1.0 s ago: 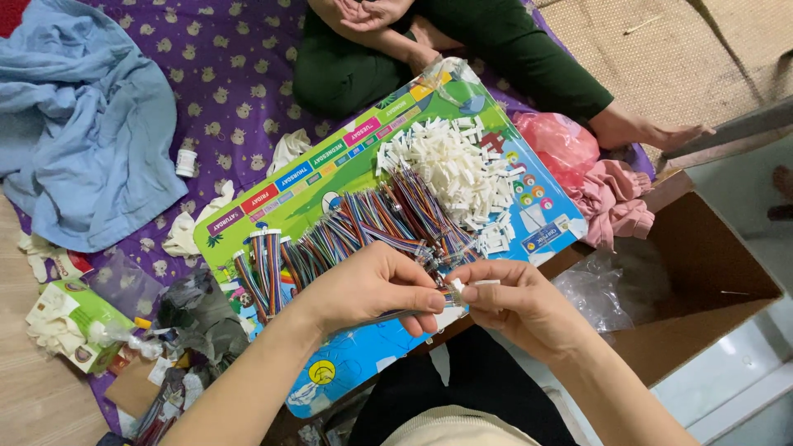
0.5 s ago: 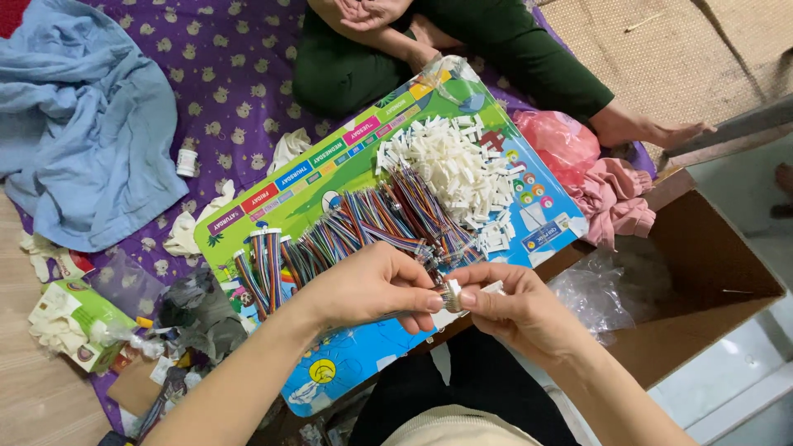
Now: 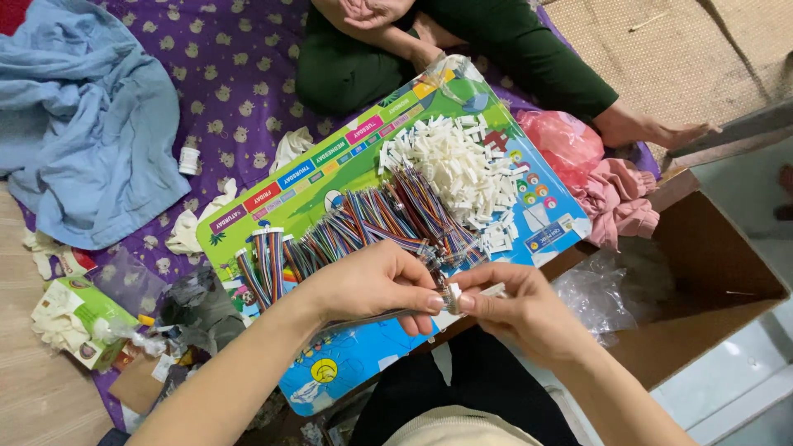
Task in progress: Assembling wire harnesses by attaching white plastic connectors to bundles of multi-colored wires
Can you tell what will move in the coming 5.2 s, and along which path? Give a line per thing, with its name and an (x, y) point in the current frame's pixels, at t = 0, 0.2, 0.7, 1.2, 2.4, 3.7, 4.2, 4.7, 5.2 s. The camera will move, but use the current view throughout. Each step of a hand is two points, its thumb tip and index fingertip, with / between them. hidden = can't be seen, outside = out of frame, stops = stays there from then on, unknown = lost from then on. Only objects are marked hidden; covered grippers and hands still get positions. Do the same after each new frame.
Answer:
multi-colored wire ribbon: (394, 315) (398, 311) (402, 316) (402, 316) (402, 316) (376, 341) (357, 342) (359, 348) (377, 321)
white plastic connector: (454, 296) (455, 293) (452, 296) (447, 299) (449, 298) (413, 312) (403, 311) (403, 308) (408, 303)
small bunch of white plastic connectors: (493, 290) (496, 286) (489, 293) (481, 295) (484, 287) (443, 295) (434, 292) stops
left hand: (443, 305)/(440, 315) (444, 302)/(440, 313) (443, 303)/(437, 315) (437, 302)/(425, 324) (433, 297)/(423, 318) (398, 317)/(385, 343) (382, 304)/(381, 327) (389, 311)/(386, 330) (395, 310)/(388, 337)
right hand: (459, 300)/(452, 288) (459, 295)/(452, 288) (448, 297)/(453, 295) (444, 303)/(451, 304) (450, 302)/(452, 299) (411, 318)/(415, 312) (405, 314)/(406, 311) (403, 311)/(405, 312) (400, 308)/(411, 309)

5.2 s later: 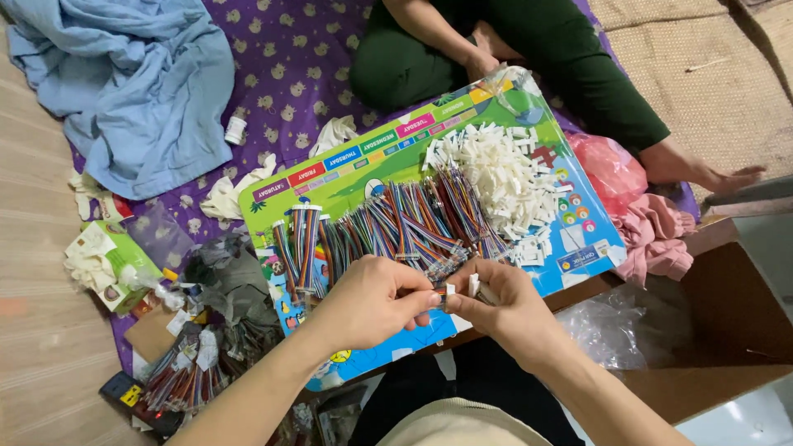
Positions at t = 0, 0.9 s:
multi-colored wire ribbon: (419, 305) (418, 288)
left hand: (438, 297)/(427, 322) (436, 292)/(414, 310)

